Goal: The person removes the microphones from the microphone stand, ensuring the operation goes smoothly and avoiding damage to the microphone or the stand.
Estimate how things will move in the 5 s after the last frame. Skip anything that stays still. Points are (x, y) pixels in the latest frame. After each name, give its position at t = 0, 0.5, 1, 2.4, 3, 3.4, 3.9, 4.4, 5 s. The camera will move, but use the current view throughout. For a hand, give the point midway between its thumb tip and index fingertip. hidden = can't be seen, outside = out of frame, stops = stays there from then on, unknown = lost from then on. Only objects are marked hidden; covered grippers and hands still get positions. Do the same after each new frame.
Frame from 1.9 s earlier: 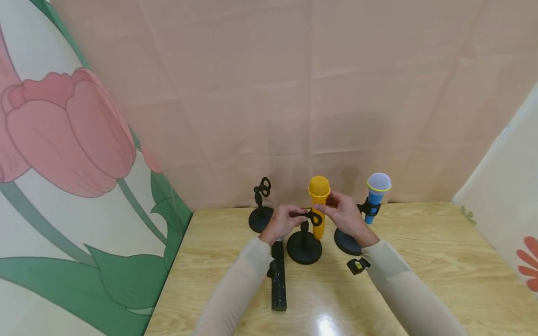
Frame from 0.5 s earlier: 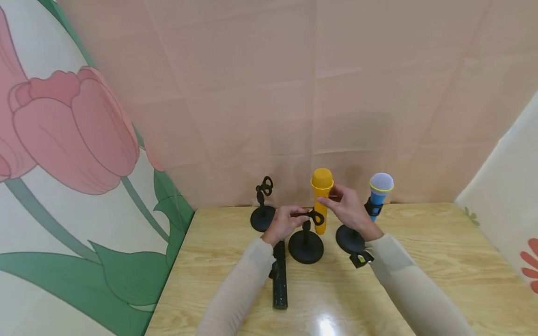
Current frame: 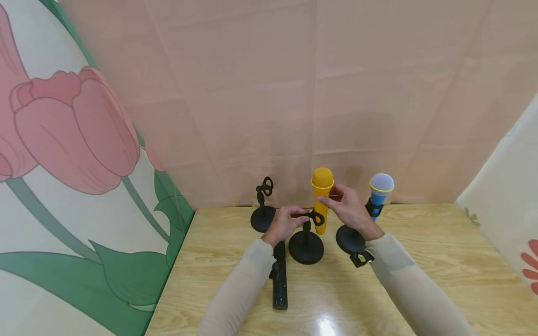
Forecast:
yellow microphone: (322, 200) (322, 197) (322, 195) (322, 191) (322, 190) (321, 188) (321, 187) stops
right hand: (329, 193) (330, 190) (329, 188) (329, 185) (329, 183) (329, 181) (329, 179) stops

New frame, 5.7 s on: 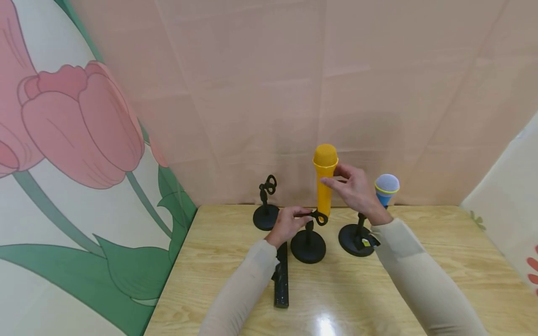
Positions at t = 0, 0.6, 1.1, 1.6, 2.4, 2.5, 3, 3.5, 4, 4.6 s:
yellow microphone: (324, 180) (325, 178) (326, 174) (330, 172) (335, 183) (334, 186) (331, 193) (328, 201) (325, 208) (327, 216)
black microphone stand with ring clip: (308, 235) (308, 236) (309, 236) (309, 235) (309, 234) (309, 234) (308, 230) (307, 227) (306, 224) (305, 219)
left hand: (323, 215) (322, 215) (323, 215) (322, 215) (324, 215) (324, 214) (322, 210) (321, 207) (321, 203) (318, 198)
right hand: (333, 174) (332, 171) (333, 167) (337, 163) (342, 174) (341, 177) (339, 184) (335, 192) (332, 199) (334, 207)

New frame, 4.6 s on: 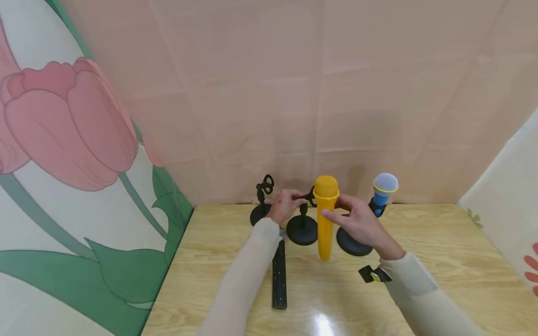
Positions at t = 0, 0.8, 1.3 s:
yellow microphone: (325, 217) (329, 223) (328, 227)

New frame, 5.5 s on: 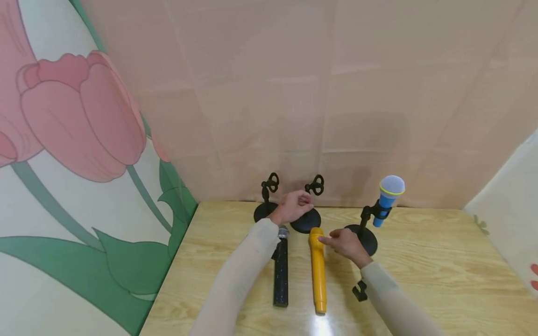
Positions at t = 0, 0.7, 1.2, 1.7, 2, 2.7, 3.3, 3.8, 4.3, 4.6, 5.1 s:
blue toy microphone: (386, 201) (386, 201) (386, 201) (386, 200) (386, 200) (371, 206) (365, 211) (367, 208) (374, 196) (378, 191) (388, 186)
black microphone stand with wide clip: (362, 230) (362, 230) (362, 230) (362, 229) (361, 229) (348, 235) (344, 239) stops
left hand: (323, 204) (339, 206) (349, 208) (350, 209) (349, 209) (352, 218) (361, 220) stops
right hand: (335, 238) (367, 207) (400, 205) (396, 200) (394, 199) (379, 206) (374, 211) (376, 206) (385, 195) (390, 189) (401, 185)

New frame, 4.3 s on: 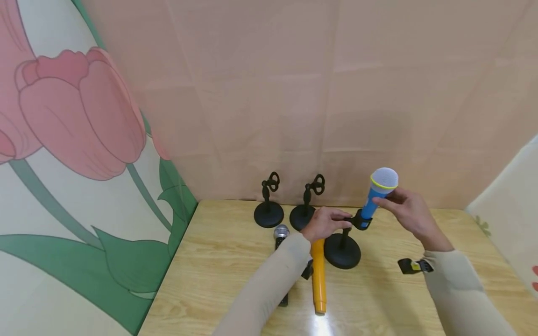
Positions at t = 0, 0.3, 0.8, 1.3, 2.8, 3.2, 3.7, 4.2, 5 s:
blue toy microphone: (376, 196) (380, 191) (390, 187) (396, 201) (388, 241) (383, 245) (374, 256) (363, 263) (348, 269)
black microphone stand with wide clip: (345, 239) (344, 239) (344, 239) (342, 231) (341, 216) (343, 211) stops
left hand: (362, 221) (362, 221) (362, 222) (360, 213) (355, 195) (354, 194) (352, 200) (342, 211) (322, 225)
right hand: (386, 195) (391, 189) (403, 185) (407, 198) (400, 234) (395, 237) (386, 245) (374, 251) (356, 262)

